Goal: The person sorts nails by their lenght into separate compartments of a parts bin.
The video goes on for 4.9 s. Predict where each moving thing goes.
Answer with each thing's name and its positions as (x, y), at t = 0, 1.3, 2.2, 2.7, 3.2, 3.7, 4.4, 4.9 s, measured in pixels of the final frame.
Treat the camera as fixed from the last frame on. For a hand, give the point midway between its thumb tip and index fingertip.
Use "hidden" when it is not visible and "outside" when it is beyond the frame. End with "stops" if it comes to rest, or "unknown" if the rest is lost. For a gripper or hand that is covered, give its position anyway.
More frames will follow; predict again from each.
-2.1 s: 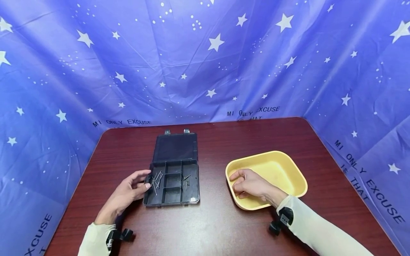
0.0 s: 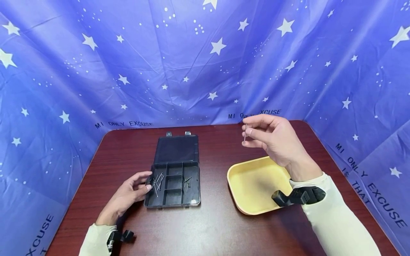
long silver nail: (245, 135) (222, 136) (153, 169) (151, 180) (153, 183) hidden hidden hidden
left hand: (153, 181) (153, 181) (153, 181) (153, 180) (153, 180) (153, 176) (156, 157) (157, 156)
right hand: (248, 127) (223, 128) (151, 165) (151, 176) (154, 171) (165, 161) (192, 146) (196, 149)

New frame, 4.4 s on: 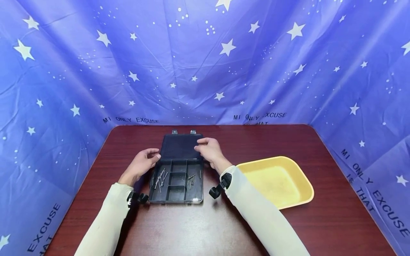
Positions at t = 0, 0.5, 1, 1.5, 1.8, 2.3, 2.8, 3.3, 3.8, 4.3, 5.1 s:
black plastic parts box with hinged lid: (179, 169) (179, 169) (179, 169) (180, 165) (178, 166) (176, 173) (175, 178) stops
left hand: (162, 154) (162, 153) (162, 152) (160, 151) (158, 150) (149, 154) (147, 173) (151, 186) (153, 190) (158, 190) (163, 191)
right hand: (198, 145) (201, 148) (202, 148) (204, 143) (204, 143) (205, 152) (205, 169) (202, 184) (201, 188) (199, 187) (196, 188)

